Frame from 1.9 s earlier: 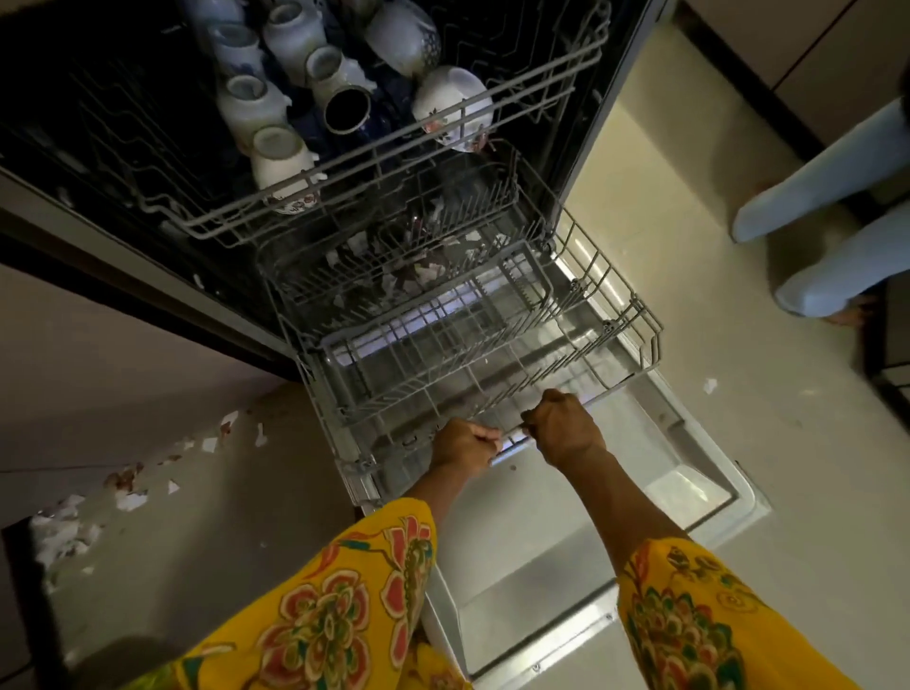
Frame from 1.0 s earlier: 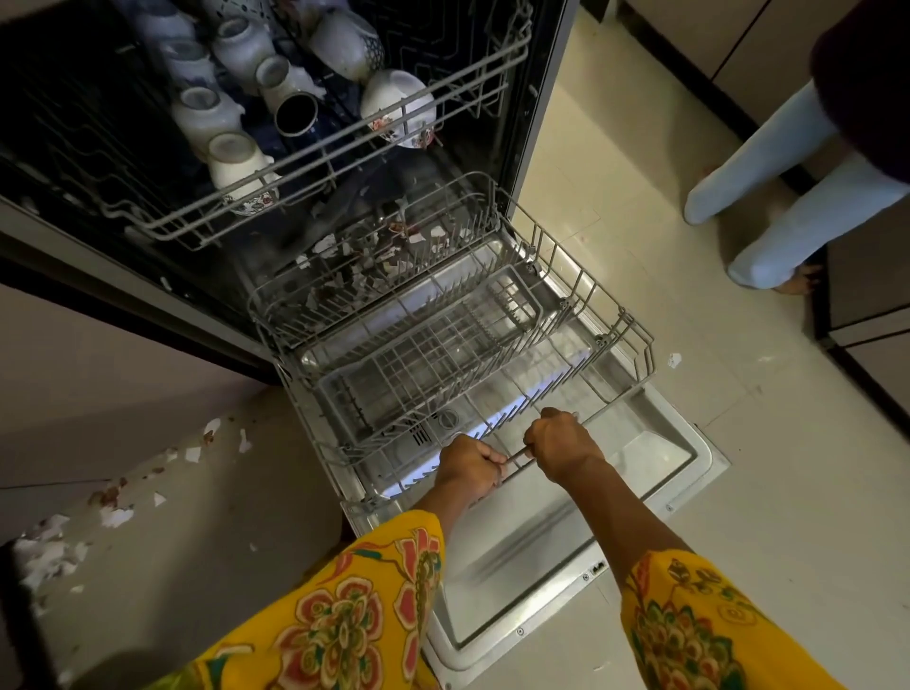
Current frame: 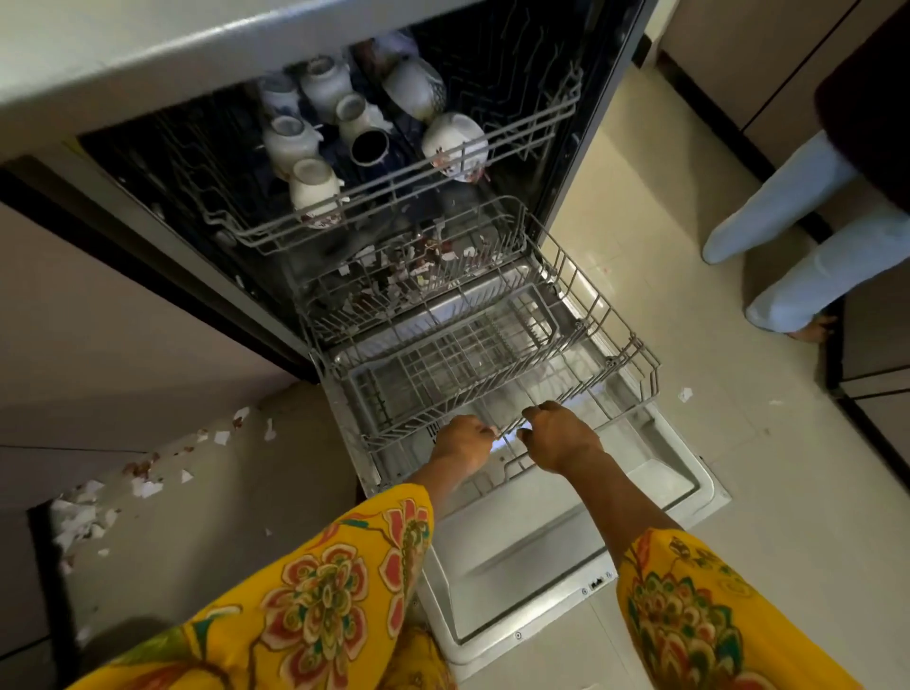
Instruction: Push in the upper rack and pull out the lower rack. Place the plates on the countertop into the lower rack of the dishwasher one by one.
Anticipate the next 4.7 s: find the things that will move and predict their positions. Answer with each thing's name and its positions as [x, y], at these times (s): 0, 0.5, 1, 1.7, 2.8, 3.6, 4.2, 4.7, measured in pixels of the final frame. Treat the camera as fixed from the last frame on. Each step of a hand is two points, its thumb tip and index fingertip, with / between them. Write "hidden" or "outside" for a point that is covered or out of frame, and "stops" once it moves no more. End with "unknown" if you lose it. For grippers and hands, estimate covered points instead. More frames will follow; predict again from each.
left hand: [491, 427]/[486, 438] [375, 353]/[376, 389] outside unknown
right hand: [521, 426]/[525, 412] [439, 381]/[452, 358] outside/[49, 301] unknown

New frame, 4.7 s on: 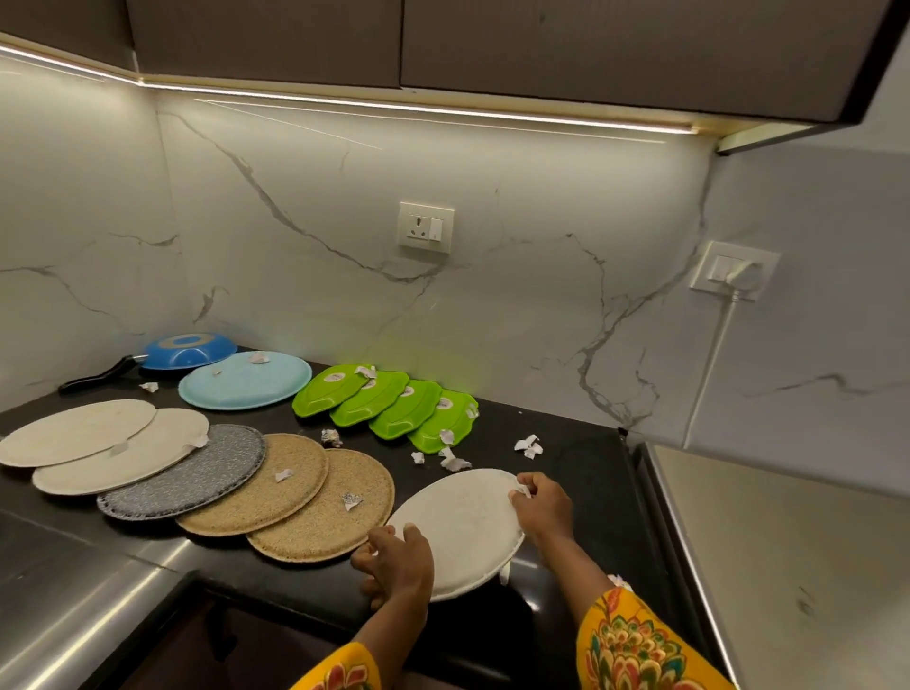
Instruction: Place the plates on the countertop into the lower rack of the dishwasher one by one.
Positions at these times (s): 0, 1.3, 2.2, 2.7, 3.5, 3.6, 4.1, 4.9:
off-white round plate: [455, 531] outside outside outside outside outside outside outside
left hand: [406, 525]/[393, 533] outside outside outside outside outside outside outside
right hand: [513, 495]/[516, 480] outside outside outside outside outside outside outside

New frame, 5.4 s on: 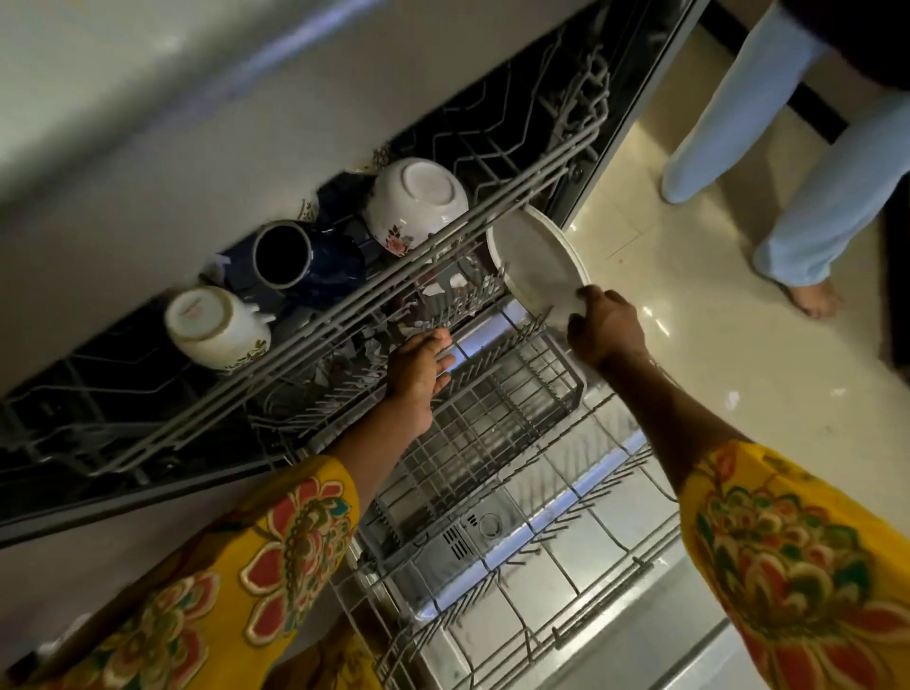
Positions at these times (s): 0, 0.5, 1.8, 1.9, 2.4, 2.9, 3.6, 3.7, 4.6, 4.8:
left hand: [442, 343]/[448, 334] [344, 434]/[364, 429] unknown
right hand: [573, 312]/[579, 286] [457, 454]/[468, 402] unknown

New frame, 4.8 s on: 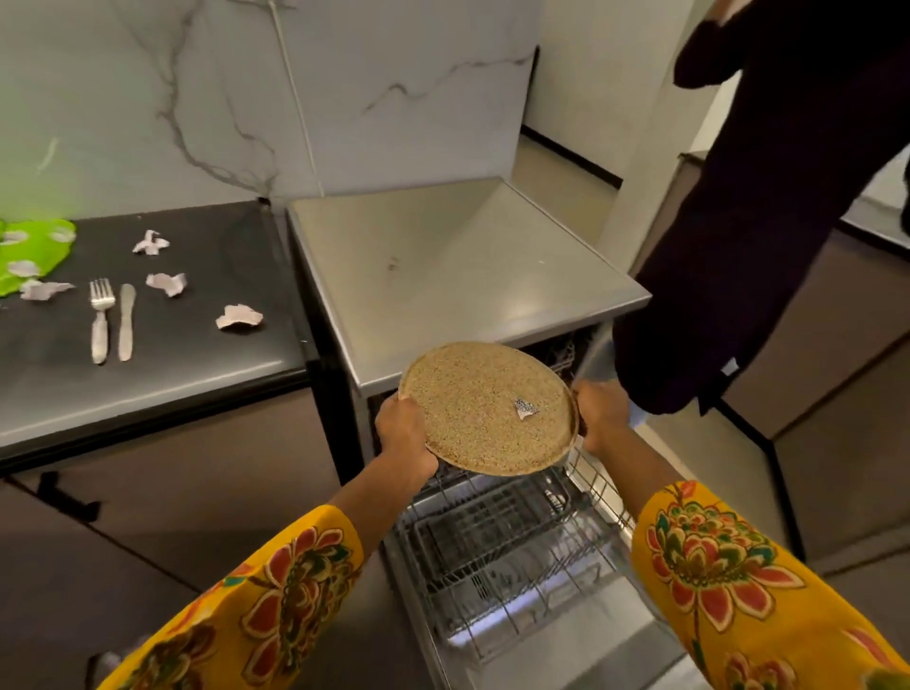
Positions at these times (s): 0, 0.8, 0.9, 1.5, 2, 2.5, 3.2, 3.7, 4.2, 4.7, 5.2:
tan speckled plate: [488, 407] [502, 503] [499, 507] [511, 468] [539, 437] [527, 431] stops
left hand: [413, 407]/[429, 392] [453, 479]/[456, 472] [453, 479]/[456, 471] [499, 429]/[494, 425] [499, 432]/[503, 439] [478, 448]/[483, 451] [471, 447]/[474, 450] [469, 448]/[474, 451] [423, 466]/[430, 464] [273, 455]/[281, 455] outside
right hand: [573, 391]/[571, 398] [558, 516]/[558, 515] [539, 512]/[554, 508] [524, 492]/[534, 470] [560, 447]/[559, 439] [538, 429]/[539, 422] [540, 425]/[540, 411] [533, 457]/[537, 445] [473, 480]/[479, 475] [331, 454]/[342, 445] [50, 402]/[67, 409]

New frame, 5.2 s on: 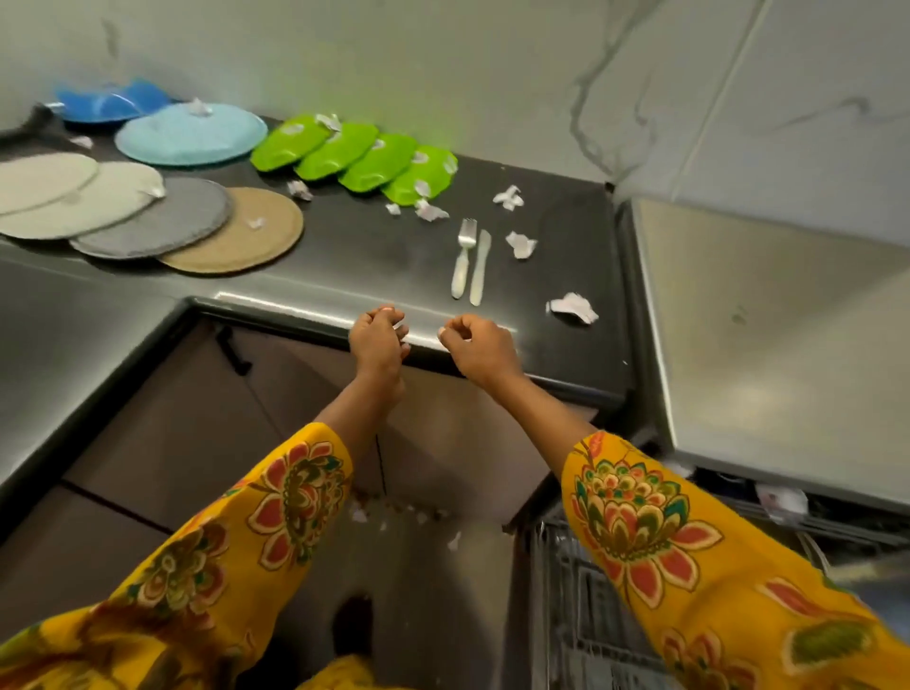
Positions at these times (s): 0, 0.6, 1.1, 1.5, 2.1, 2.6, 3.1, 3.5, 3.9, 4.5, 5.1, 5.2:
tan speckled plate: [246, 230] [246, 230] [246, 230] [251, 231] [267, 241] [332, 239] [438, 254] [547, 291] [669, 374] [798, 558] [761, 676] [746, 679]
left hand: [389, 312]/[398, 309] [224, 238]/[234, 237] [177, 246]/[171, 258] [185, 233]/[175, 237] [203, 246]/[180, 263] [260, 240]/[267, 241] [362, 258]/[367, 253] [470, 286]/[470, 283] [586, 364]/[596, 351] [681, 510]/[703, 501] [654, 591]/[677, 593] [646, 596]/[662, 586]
right hand: [443, 331]/[444, 338] [301, 271]/[321, 260] [256, 239]/[293, 219] [244, 224]/[285, 196] [306, 209]/[334, 204] [386, 211]/[387, 203] [506, 231]/[505, 229] [637, 278]/[635, 282] [786, 393]/[788, 393] outside outside outside

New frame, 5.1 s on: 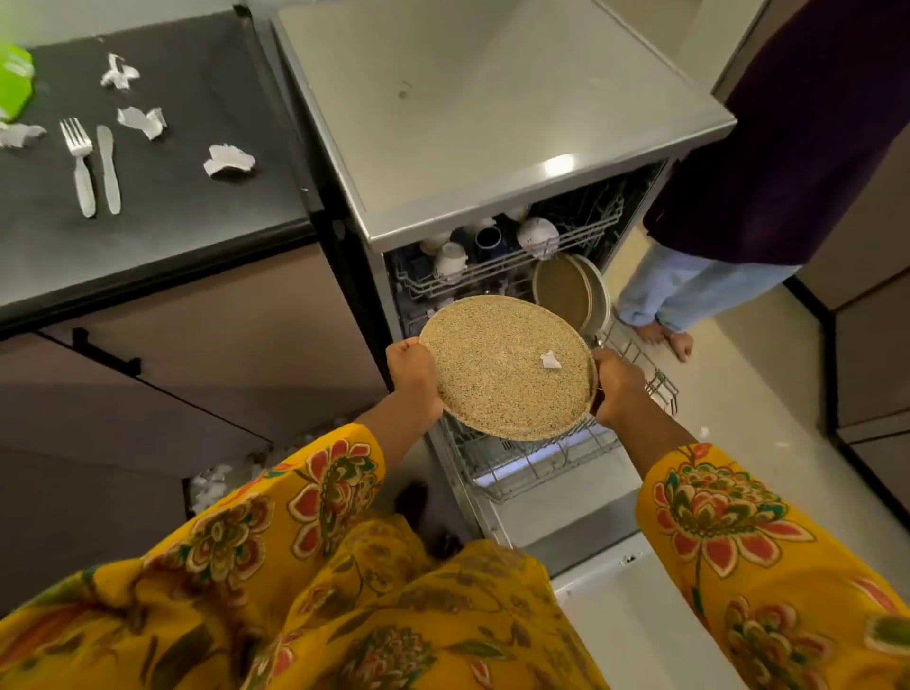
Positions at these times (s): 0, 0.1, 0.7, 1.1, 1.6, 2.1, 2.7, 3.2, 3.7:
tan speckled plate: [506, 367] [505, 376] [517, 352] [528, 322] [548, 291] stops
left hand: [415, 361]/[427, 351] [417, 369]/[431, 354] [471, 346]/[473, 333] [503, 311]/[505, 304] [493, 312]/[497, 319] [473, 332]/[480, 333] [463, 340]/[470, 342] [465, 343]/[473, 346] [470, 340]/[477, 342]
right hand: [587, 356]/[583, 361] [579, 380]/[575, 380] [556, 395]/[555, 388] [539, 367]/[547, 348] [559, 318]/[564, 313] [558, 306]/[568, 303] unknown

